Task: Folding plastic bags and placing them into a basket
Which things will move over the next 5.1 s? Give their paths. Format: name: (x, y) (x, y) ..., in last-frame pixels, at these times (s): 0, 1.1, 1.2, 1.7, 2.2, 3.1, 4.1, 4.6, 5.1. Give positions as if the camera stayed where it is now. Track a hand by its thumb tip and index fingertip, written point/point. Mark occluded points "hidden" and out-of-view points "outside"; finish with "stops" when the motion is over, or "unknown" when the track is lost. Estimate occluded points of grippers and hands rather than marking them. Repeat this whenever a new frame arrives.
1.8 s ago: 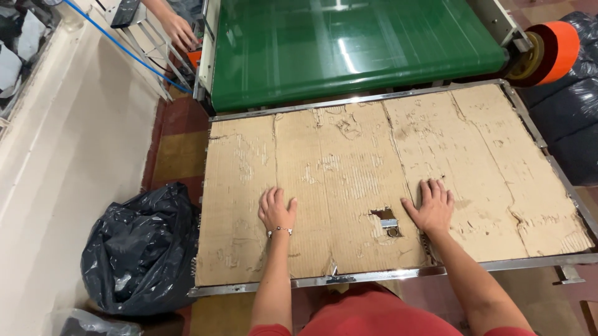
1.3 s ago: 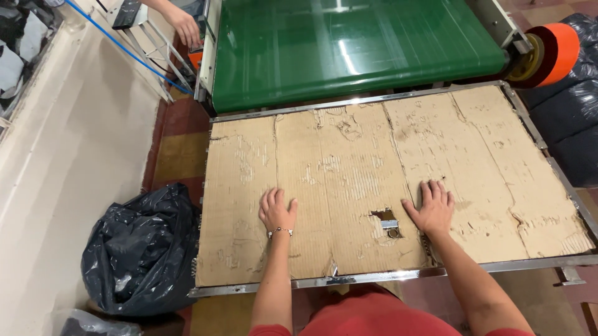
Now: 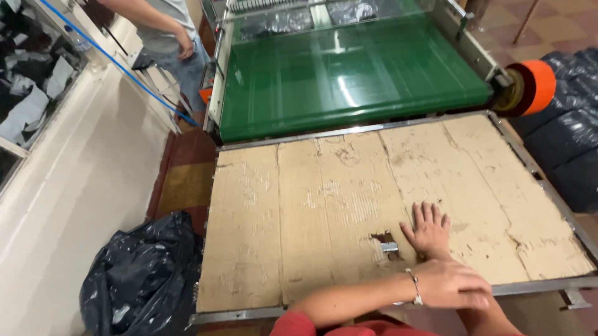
left hand: (486, 303)/(490, 295) (485, 313)/(502, 308) (486, 315)/(502, 308) (489, 321)/(507, 310) (489, 304)/(504, 304) (488, 315)/(501, 307) (287, 225)/(273, 218) (287, 229)/(276, 220) (287, 229)/(278, 221)

